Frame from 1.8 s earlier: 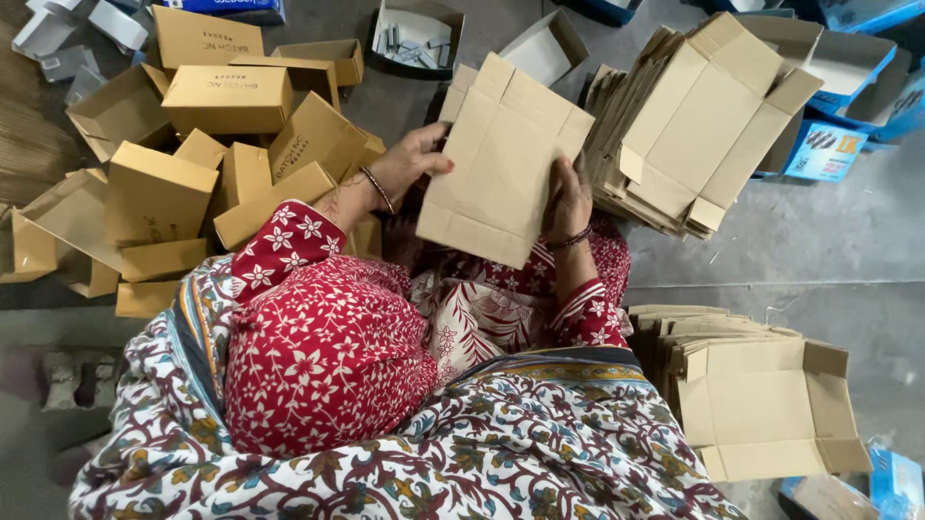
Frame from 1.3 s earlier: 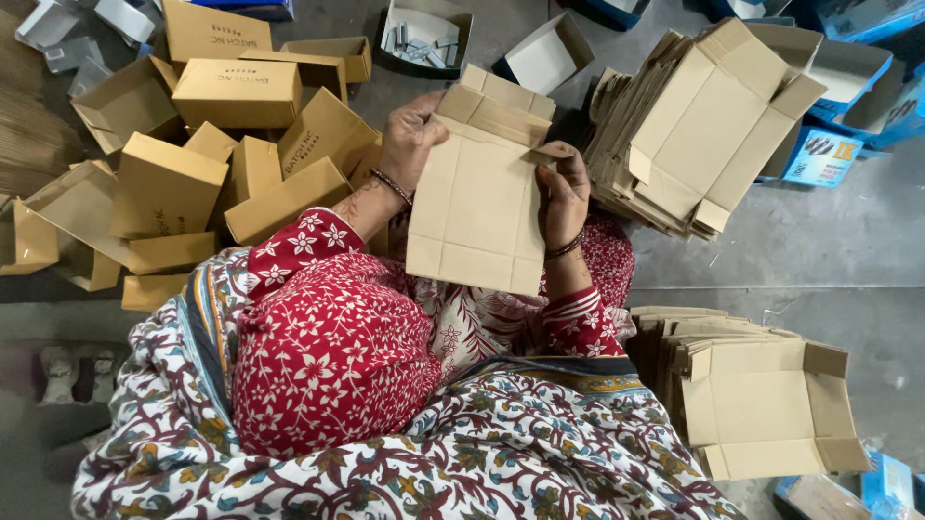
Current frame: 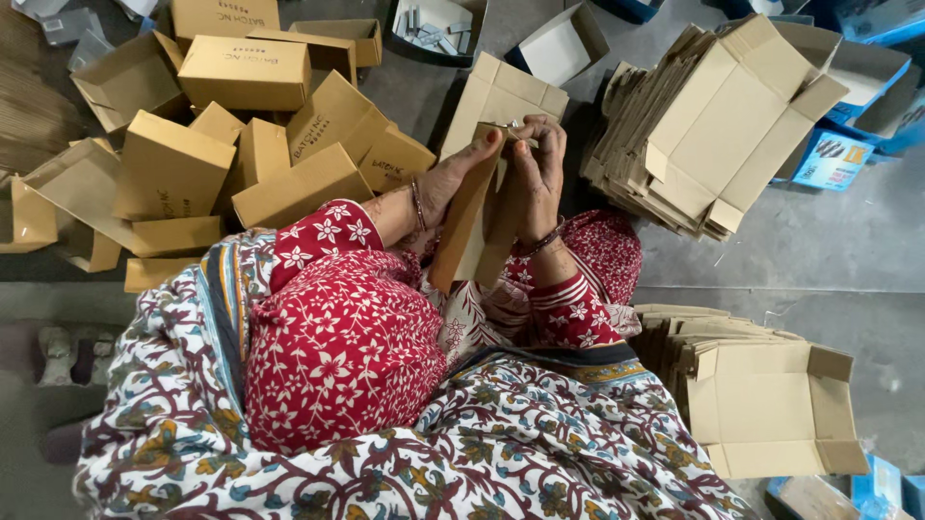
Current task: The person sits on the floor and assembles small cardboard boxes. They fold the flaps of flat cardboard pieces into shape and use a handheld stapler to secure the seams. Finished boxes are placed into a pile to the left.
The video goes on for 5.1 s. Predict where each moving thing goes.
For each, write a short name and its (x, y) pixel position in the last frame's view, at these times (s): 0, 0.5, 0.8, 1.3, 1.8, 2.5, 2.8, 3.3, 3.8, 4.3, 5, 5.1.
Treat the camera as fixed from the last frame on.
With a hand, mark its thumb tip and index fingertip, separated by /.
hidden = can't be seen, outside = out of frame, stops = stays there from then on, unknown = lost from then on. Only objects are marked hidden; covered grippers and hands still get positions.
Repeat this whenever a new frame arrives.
tan cardboard box: (480, 209) (466, 178) (457, 160) (470, 176) (470, 181) (476, 194) (473, 181) (519, 114) (493, 216) (497, 201) (486, 205) (481, 209)
metal plier stapler: (513, 127) (513, 163) (532, 174) (544, 236) (511, 227) (507, 266) (500, 257) (525, 192) (529, 139) stops
left hand: (489, 133)/(519, 146) (447, 105)/(484, 101) (444, 135)/(471, 102) (469, 206)/(493, 151) (469, 227)/(493, 170) (482, 238)/(504, 185) (479, 228)/(501, 167) (485, 177)/(462, 28) (492, 200)/(533, 148) (467, 172)/(524, 151) (486, 177)/(511, 106) (511, 176)/(511, 101)
right hand: (517, 133)/(518, 120) (487, 196)/(527, 154) (541, 191)/(508, 179) (545, 287)/(496, 259) (488, 282)/(472, 267) (483, 327)/(476, 299) (477, 307)/(464, 288) (517, 160)/(535, 142) (554, 184)/(543, 175) (594, 209)/(557, 184) (526, 175)/(536, 156) (520, 175)/(530, 160)

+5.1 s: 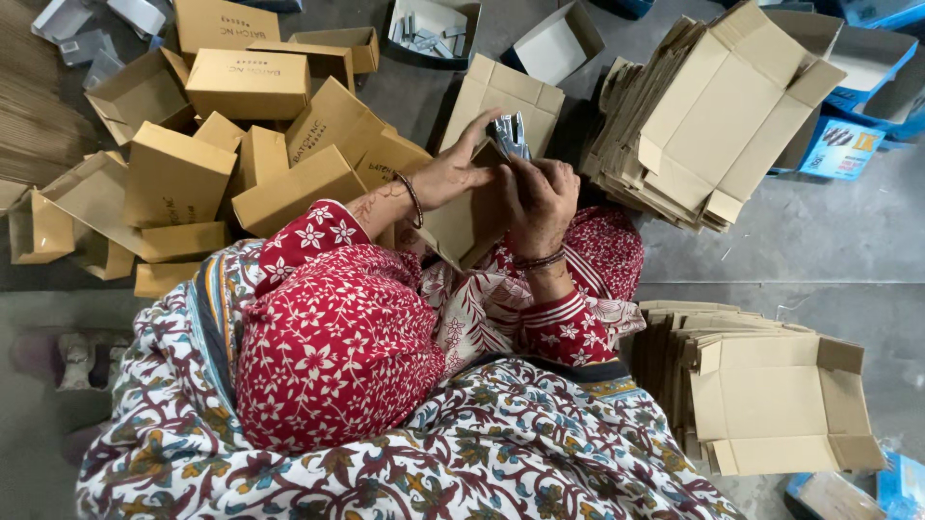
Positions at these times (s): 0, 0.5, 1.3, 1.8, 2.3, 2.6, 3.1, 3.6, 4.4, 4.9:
tan cardboard box: (471, 207) (473, 189) (471, 167) (476, 182) (481, 181) (475, 191) (476, 198) (210, 109) (306, 130) (306, 130)
tan cardboard box: (503, 101) (503, 101) (503, 101) (503, 101) (503, 101) (503, 101) (503, 101) (503, 101) (508, 120) (520, 87)
metal plier stapler: (512, 140) (512, 140) (553, 229) (547, 237) (522, 232) (514, 255) (494, 270) (560, 198) (558, 156) (568, 150)
left hand: (500, 173)/(498, 101) (453, 114)/(483, 132) (451, 167)/(483, 127) (468, 206)/(499, 161) (480, 221)/(501, 168) (481, 220)/(500, 176) (478, 231)/(499, 195) (337, 112)/(306, 54) (481, 163)/(472, 124) (474, 81)/(462, 11)
right hand: (507, 172)/(516, 157) (533, 138)/(521, 123) (571, 283)/(513, 241) (556, 298)/(508, 257) (512, 278)/(498, 266) (510, 320)/(479, 276) (472, 313)/(472, 312) (527, 226)/(523, 211) (520, 174)/(524, 156) (528, 171)/(561, 140)

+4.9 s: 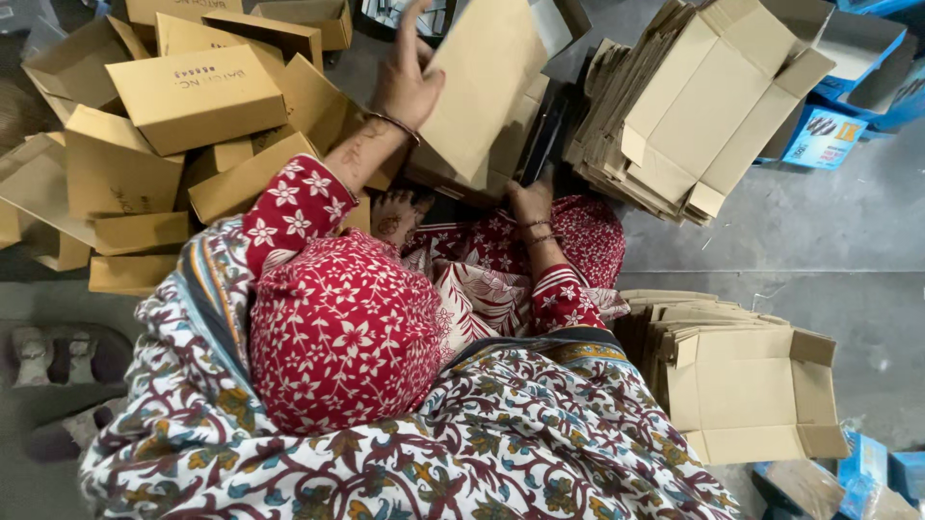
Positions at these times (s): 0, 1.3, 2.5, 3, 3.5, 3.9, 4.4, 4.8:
tan cardboard box: (481, 79) (467, 230) (493, 200) (551, 212) (529, 199) (511, 206) (506, 210) (514, 162)
metal plier stapler: (539, 142) (504, 135) (499, 159) (520, 234) (510, 233) (507, 243) (492, 260) (517, 159)
left hand: (443, 67)/outside (491, 133)/(499, 123) (430, 143)/(458, 122) (453, 211)/(475, 163) (458, 233)/(476, 177) (467, 228)/(480, 180) (478, 229)/(491, 185) (478, 160)/(462, 55)
right hand: (499, 163)/(534, 130) (497, 167)/(517, 140) (494, 186)/(484, 173) (529, 282)/(488, 250) (512, 272)/(480, 247) (499, 293)/(466, 268) (471, 306)/(467, 299) (491, 172)/(519, 148)

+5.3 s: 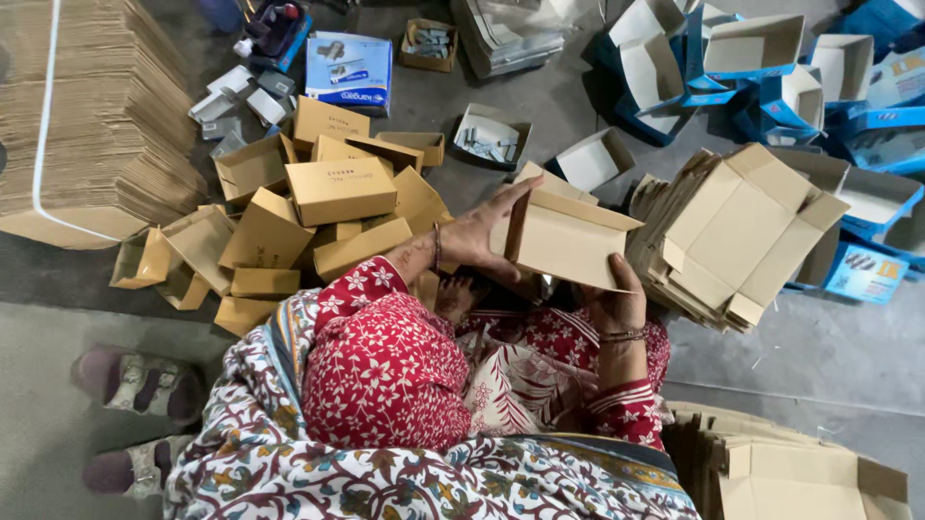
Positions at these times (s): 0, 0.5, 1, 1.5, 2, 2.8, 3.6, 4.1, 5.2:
tan cardboard box: (569, 240) (537, 296) (531, 267) (518, 294) (531, 267) (508, 239) (519, 263) (526, 270) (499, 285)
metal plier stapler: (551, 239) (550, 224) (550, 224) (550, 224) (554, 234) (559, 247) (589, 336) (580, 320) (546, 343)
left hand: (522, 273)/(539, 176) (552, 267)/(593, 247) (528, 239)/(565, 222) (547, 241)/(554, 219) (548, 193)/(571, 198) (510, 183)/(534, 194) (525, 256)/(552, 236) (538, 298)/(559, 261) (541, 308)/(552, 278)
right hand: (619, 249)/(601, 236) (602, 278)/(580, 254) (581, 251)/(582, 232) (555, 252)/(562, 245) (572, 217)/(575, 217) (549, 255)/(549, 252) (610, 389)/(551, 331) (582, 371)/(545, 337) (524, 388)/(514, 374)

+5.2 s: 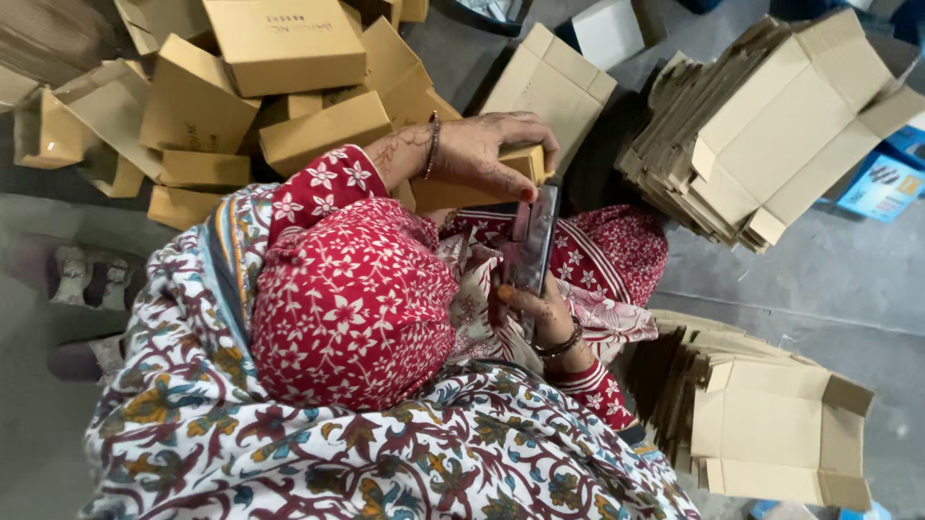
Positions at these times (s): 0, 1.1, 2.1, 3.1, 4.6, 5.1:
tan cardboard box: (484, 176) (241, 19) stops
tan cardboard box: (548, 92) (544, 100) (567, 73) (542, 178) (496, 133) (495, 130)
metal plier stapler: (532, 246) (599, 138) hidden hidden (556, 133) (573, 206)
left hand: (532, 206)/(547, 171) (523, 139)/(512, 105) (511, 79)/(533, 54) (531, 82)/(545, 75) (505, 77)/(537, 61) (493, 165)/(529, 111)
right hand: (504, 291)/(494, 277) (563, 151)/(564, 152) (605, 117)/(611, 107) (622, 138)/(624, 120) (520, 161)/(575, 121) (579, 264)/(526, 214)

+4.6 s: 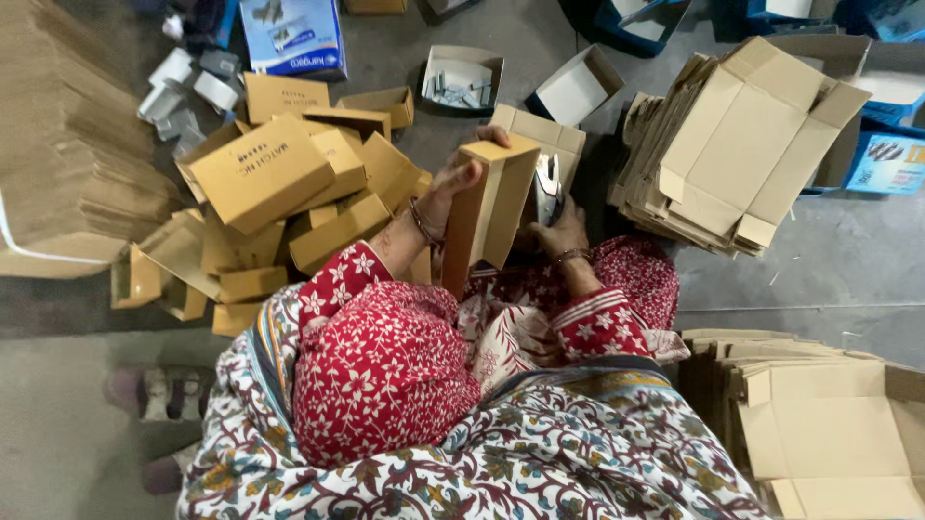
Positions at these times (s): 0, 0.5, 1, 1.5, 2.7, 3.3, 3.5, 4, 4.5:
tan cardboard box: (484, 209) (484, 207) (497, 216) (503, 221) (502, 230) (502, 224) (505, 171) (539, 165) (529, 242)
metal plier stapler: (548, 191) (570, 259) (559, 256) (554, 262) (543, 301) (539, 287) (572, 257) (544, 171) (544, 171)
left hand: (476, 167)/(504, 145) (484, 239)/(508, 185) (498, 262)/(519, 206) (506, 265)/(526, 208) (516, 273)/(535, 219) (520, 266)/(536, 209) (521, 231)/(521, 146) (514, 228)/(492, 104) (534, 221)/(565, 182)
right hand: (521, 222)/(564, 176) (585, 310)/(529, 272) (560, 308)/(521, 268) (554, 306)/(533, 271) (542, 363)/(522, 335) (524, 331)/(524, 328) (549, 286)/(538, 243) (606, 176)/(572, 169) (580, 220)/(562, 204)

